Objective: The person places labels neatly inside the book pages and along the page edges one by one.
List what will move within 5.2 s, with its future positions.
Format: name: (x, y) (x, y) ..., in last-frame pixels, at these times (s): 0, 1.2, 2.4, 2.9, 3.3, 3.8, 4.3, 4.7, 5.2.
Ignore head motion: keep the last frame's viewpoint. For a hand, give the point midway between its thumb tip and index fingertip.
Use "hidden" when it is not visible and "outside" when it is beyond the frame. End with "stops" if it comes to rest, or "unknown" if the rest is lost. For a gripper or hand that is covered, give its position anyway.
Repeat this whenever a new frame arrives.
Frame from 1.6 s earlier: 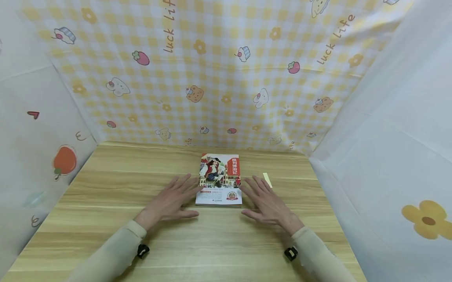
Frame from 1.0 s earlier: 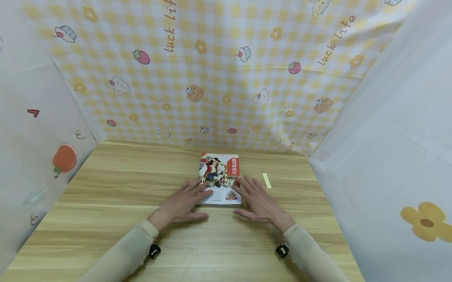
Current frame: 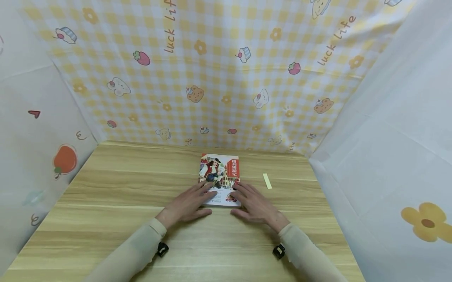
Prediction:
right hand: (228, 203) (229, 201) (233, 202) (233, 199) (232, 198) (233, 194) (238, 188) (234, 192) (230, 197)

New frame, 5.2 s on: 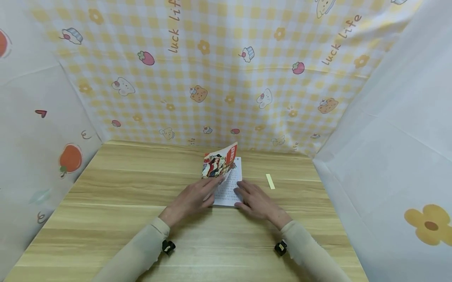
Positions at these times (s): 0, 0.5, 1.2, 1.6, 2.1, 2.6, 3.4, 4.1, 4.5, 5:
illustrated paperback book: (221, 178) (221, 178) (218, 178) (214, 178) (210, 178) (207, 178) stops
left hand: (216, 186) (210, 178) (202, 179) (195, 182) (186, 187) (180, 192) (186, 186) (198, 189) (202, 189) (204, 187)

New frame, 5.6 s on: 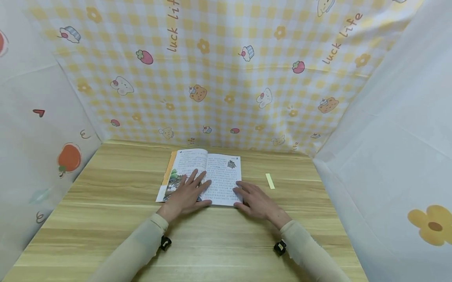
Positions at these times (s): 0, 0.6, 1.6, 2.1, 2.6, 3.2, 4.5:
right hand: (231, 198) (231, 198) (250, 190) (261, 183) (265, 178) stops

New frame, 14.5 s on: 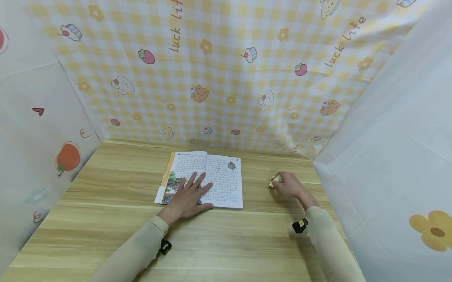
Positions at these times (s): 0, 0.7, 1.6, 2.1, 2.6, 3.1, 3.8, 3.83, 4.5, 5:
single yellow sticky label: hidden hidden (275, 181) (276, 180) (274, 179) (270, 179) (267, 180) (266, 180) (262, 180) (259, 177)
right hand: (271, 183) (271, 182) (271, 183) (271, 183) (270, 182) (266, 180) (261, 181) (260, 182) (255, 182) (253, 181)

